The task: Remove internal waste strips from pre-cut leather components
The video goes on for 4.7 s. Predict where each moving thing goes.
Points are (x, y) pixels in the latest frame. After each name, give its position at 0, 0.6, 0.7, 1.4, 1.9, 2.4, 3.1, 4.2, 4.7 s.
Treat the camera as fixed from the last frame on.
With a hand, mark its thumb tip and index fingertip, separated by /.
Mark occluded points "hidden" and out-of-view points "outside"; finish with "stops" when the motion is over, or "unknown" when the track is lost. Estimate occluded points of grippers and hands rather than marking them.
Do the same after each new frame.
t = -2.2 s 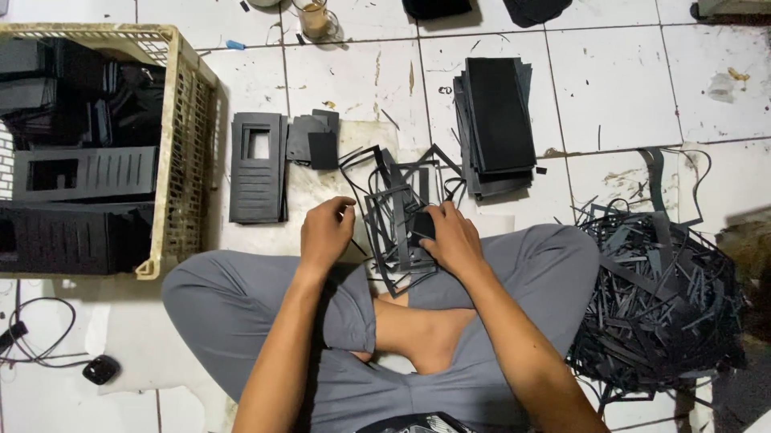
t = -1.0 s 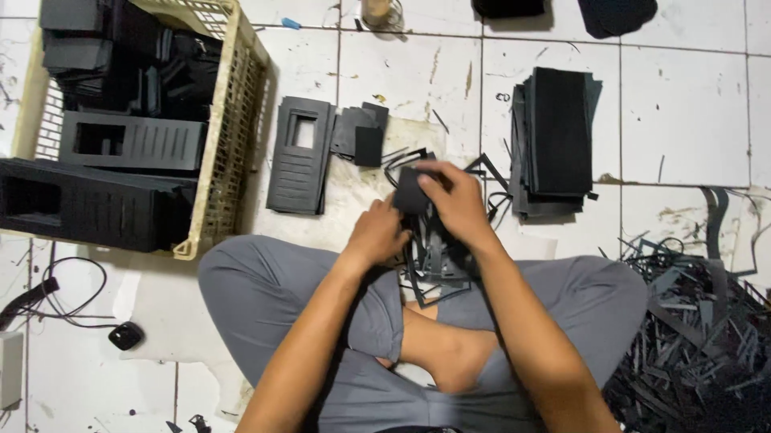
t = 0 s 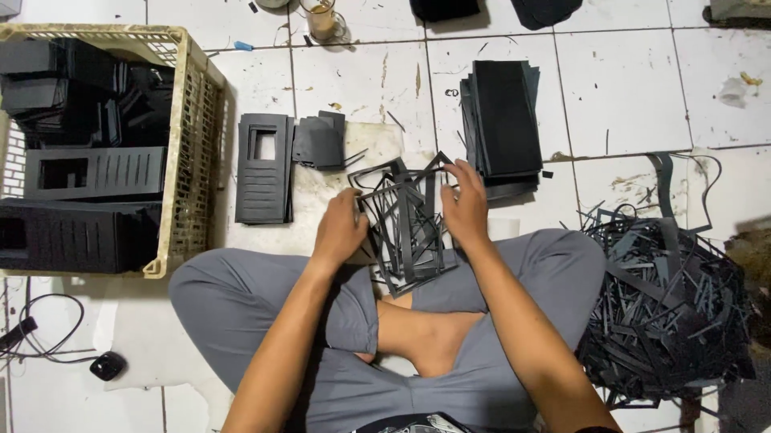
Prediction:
left hand: (364, 217)/(360, 193) (387, 232)/(388, 200) (389, 240)/(390, 204) (375, 220)/(383, 209) (382, 217)/(378, 191) (378, 210)/(368, 173) (379, 215)/(373, 182) (382, 219)/(376, 183) (436, 167)/(437, 162)
right hand: (443, 188)/(444, 168) (395, 228)/(402, 222) (401, 199)/(413, 204) (372, 191)/(372, 194) (404, 138)/(410, 130) (406, 147)/(408, 149) (412, 134)/(417, 136) (414, 175)/(419, 178) (432, 217)/(435, 223)

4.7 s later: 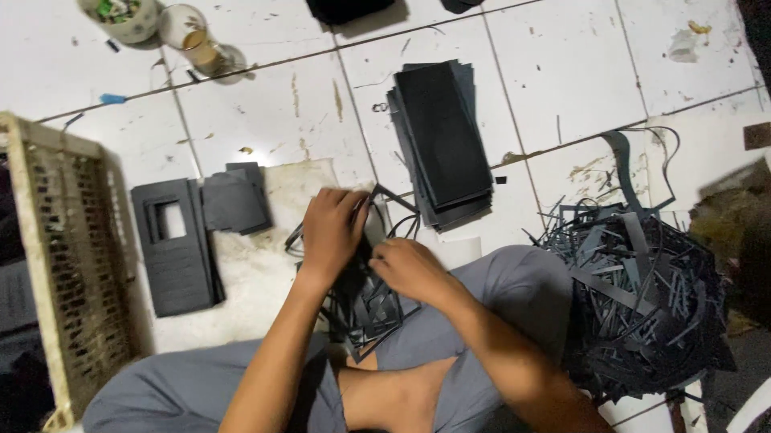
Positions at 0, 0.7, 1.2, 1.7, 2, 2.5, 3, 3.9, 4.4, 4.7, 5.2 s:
bundle of black leather border offcuts: (359, 274) (367, 275) (347, 278) (338, 268) (336, 256) (348, 252) (706, 290) (638, 308) (638, 308) (638, 308) hidden
small bunch of short leather slivers: hidden hidden hidden hidden hidden hidden (363, 307) (363, 307) (363, 307) (362, 304) (347, 297)
left hand: (368, 204)/(368, 198) (383, 173)/(382, 171) (296, 297)/(317, 285) (289, 286)/(265, 269) (328, 270)/(310, 250) (345, 265)/(349, 244) (707, 315)/(718, 285) (661, 349)/(663, 326) (351, 349)/(325, 315) (336, 311)/(346, 292) (336, 317)/(336, 287)
right hand: (375, 262)/(381, 264) (400, 250)/(390, 248) (376, 238)/(380, 201) (365, 242)/(376, 222) (330, 265)/(355, 244) (346, 263)/(346, 259) (712, 311)/(704, 297) (740, 361)/(755, 337) (433, 312)/(447, 273) (401, 284)/(411, 253) (372, 292)/(366, 280)

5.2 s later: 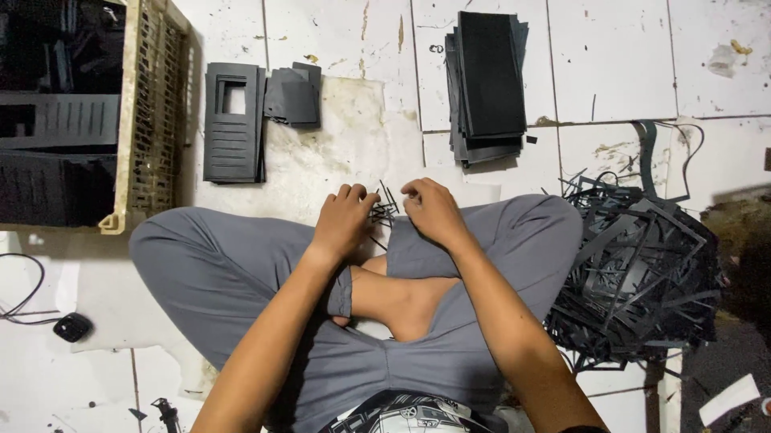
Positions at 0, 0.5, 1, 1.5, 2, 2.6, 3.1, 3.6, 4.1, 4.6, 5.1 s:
small bunch of short leather slivers: (382, 209) (392, 206) (387, 198) (386, 197) (385, 197) (386, 193) (387, 197) (385, 196) (384, 197) (379, 198) (532, 202)
left hand: (367, 228)/(374, 199) (381, 214)/(383, 190) (369, 217)/(377, 191) (367, 213)/(376, 186) (369, 214)/(375, 185) (366, 210)/(376, 182) (366, 210)/(378, 175) (370, 212)/(384, 175) (363, 212)/(376, 187) (373, 207)/(381, 199) (453, 175)/(458, 164)
right hand: (409, 204)/(404, 194) (416, 235)/(423, 238) (412, 220)/(397, 218) (419, 224)/(417, 230) (417, 215)/(398, 209) (406, 201)/(394, 189) (409, 206)/(385, 183) (405, 208)/(393, 169) (395, 221)/(391, 187) (392, 206)/(390, 203) (527, 213)/(523, 210)

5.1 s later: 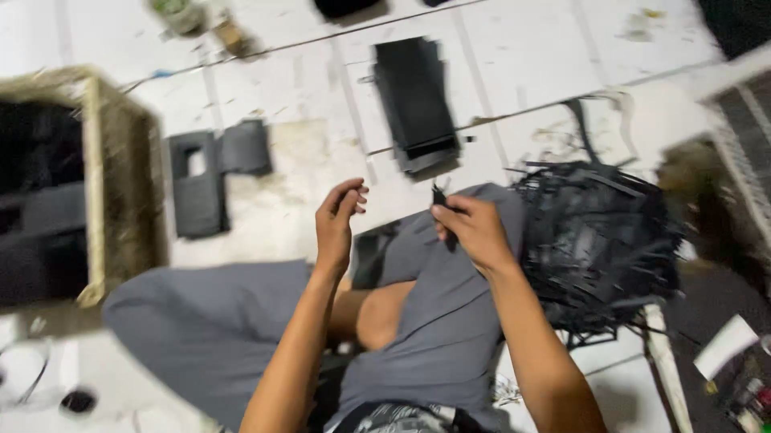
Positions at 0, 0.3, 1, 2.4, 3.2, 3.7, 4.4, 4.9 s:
small bunch of short leather slivers: (440, 200) (619, 247) hidden hidden hidden hidden hidden hidden
black leather panel with window: (414, 94) (414, 94) (414, 94) (411, 103) (400, 106) (372, 182) (337, 207) (339, 210)
left hand: (354, 191)/(362, 181) (513, 221)/(519, 214) (460, 242)/(460, 259) (329, 207)/(339, 208) (332, 208)/(343, 212) (359, 178)/(368, 185) (308, 198)/(320, 203) (310, 205)/(321, 211)
right hand: (437, 210)/(437, 208) (620, 252)/(627, 246) (604, 279)/(613, 266) (407, 140)/(410, 143) (397, 140)/(399, 144) (352, 209)/(358, 206) (342, 211)/(355, 175) (332, 218)/(343, 166)

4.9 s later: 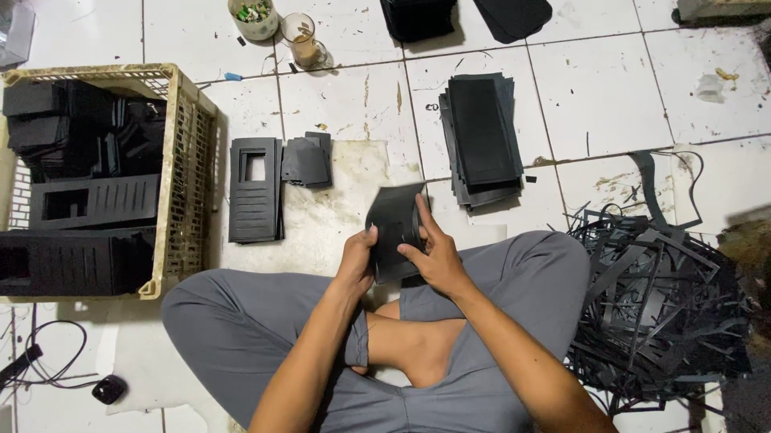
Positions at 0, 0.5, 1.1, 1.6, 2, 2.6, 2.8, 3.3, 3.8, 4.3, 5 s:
black leather panel with window: (396, 233) (391, 222) (401, 222) (391, 222) (395, 224) (386, 226) (390, 232) (374, 233) (383, 239) (382, 247) (387, 254)
small black leather rectangle: hidden hidden hidden (396, 248) (336, 181) (324, 167) stops
left hand: (374, 227)/(383, 234) (371, 224)/(381, 229) (389, 226)/(391, 228) (382, 228)/(384, 232) (381, 233)/(393, 236) (373, 222)/(383, 227) (373, 221)/(380, 226) (360, 207)/(365, 205) (376, 216)/(374, 214) (372, 220)/(371, 219) (380, 234)/(378, 232)
right hand: (400, 246)/(419, 196) (408, 235)/(400, 225) (402, 245)/(412, 253) (402, 246)/(400, 238) (341, 174)/(341, 166) (427, 225)/(429, 230) (414, 222)/(416, 216) (392, 242)/(394, 241) (410, 207)/(396, 219) (416, 205)/(409, 223) (417, 204)/(435, 242)

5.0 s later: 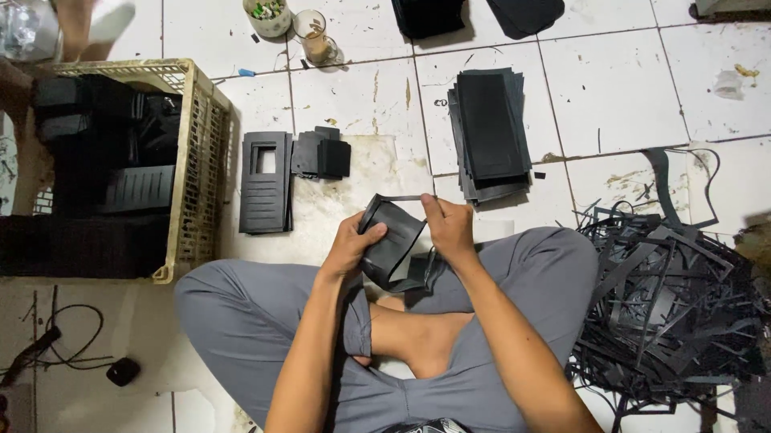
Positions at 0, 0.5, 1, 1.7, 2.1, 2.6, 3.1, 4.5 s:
black leather panel with window: (392, 242) (395, 243) (395, 244) (401, 243) (405, 226) (318, 203) (262, 205) (376, 211)
thin black leather border frame: (406, 210) (398, 211) (402, 223) (370, 237) (369, 214) (401, 225) (409, 231) (407, 231)
left hand: (387, 225)/(385, 223) (389, 223)/(389, 221) (383, 204)/(383, 211) (367, 192)/(364, 197) (404, 219)/(407, 230) (293, 197)/(315, 202) (243, 206)/(267, 206) (360, 197)/(355, 197)
right hand: (424, 195)/(441, 233) (459, 195)/(452, 206) (392, 230)/(397, 240) (415, 212)/(410, 219) (412, 199)/(405, 201) (397, 248)/(410, 265) (401, 263)/(416, 276) (407, 231)/(402, 221)

